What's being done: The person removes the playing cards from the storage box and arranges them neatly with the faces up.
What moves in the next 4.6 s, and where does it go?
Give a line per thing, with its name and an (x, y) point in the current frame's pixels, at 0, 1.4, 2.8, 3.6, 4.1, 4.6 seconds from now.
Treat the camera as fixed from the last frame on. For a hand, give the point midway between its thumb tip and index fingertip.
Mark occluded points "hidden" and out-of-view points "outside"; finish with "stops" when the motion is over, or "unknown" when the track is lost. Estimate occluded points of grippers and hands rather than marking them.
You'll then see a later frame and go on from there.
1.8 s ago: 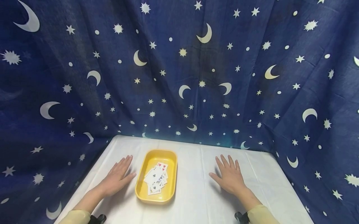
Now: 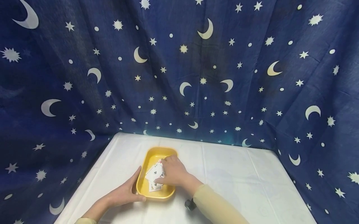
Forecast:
ace of clubs playing card: (155, 173) (155, 173) (156, 172) (158, 169) (171, 158) (187, 154)
right hand: (159, 171) (157, 175) (159, 176) (160, 173) (172, 160) (191, 156)

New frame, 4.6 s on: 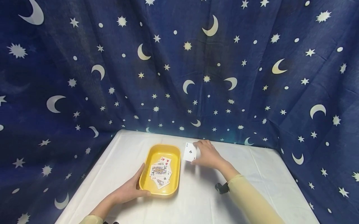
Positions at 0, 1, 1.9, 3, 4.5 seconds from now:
ace of clubs playing card: (190, 152) (193, 166) (193, 166) (193, 166) hidden
right hand: (194, 154) (196, 167) (195, 169) (195, 168) (171, 156)

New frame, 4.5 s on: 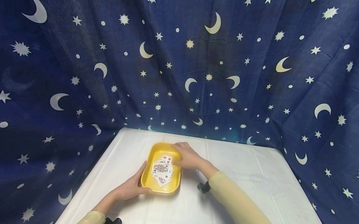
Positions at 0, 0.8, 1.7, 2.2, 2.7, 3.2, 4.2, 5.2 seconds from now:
queen of clubs playing card: (160, 168) (161, 168) (159, 168) (161, 170) (161, 171) (161, 171) (168, 161) (197, 154)
right hand: (172, 154) (162, 166) (163, 175) (163, 176) (163, 173) (163, 173) (168, 162) (200, 156)

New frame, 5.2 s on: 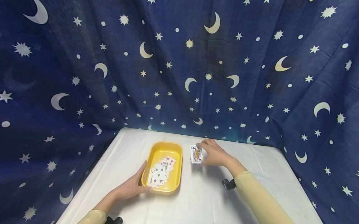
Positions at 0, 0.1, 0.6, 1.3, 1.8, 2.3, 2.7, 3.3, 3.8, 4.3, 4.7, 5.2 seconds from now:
queen of clubs playing card: (197, 154) (200, 154) (208, 160) (210, 166) stops
right hand: (200, 155) (203, 156) (211, 161) (213, 168) (213, 169) (213, 169) (213, 169) (204, 158) (181, 158) (165, 168) (161, 174) (161, 179)

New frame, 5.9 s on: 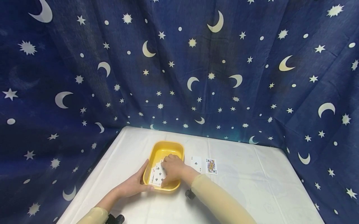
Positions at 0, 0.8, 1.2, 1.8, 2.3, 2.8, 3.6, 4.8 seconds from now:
seven of spades playing card: (160, 174) (160, 173) (160, 174) (160, 173) (164, 167) (181, 158) (210, 158) (227, 168)
right hand: (162, 178) (162, 178) (163, 178) (163, 177) (166, 169) (182, 159) (214, 159) (231, 170)

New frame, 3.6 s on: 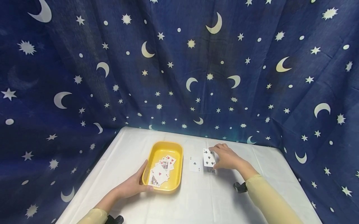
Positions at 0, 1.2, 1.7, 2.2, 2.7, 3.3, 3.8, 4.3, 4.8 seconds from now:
seven of spades playing card: (209, 157) (226, 168) stops
right hand: (213, 159) (229, 170) (230, 171) (230, 171) (230, 171) (229, 170) (223, 160) (205, 156) (189, 158)

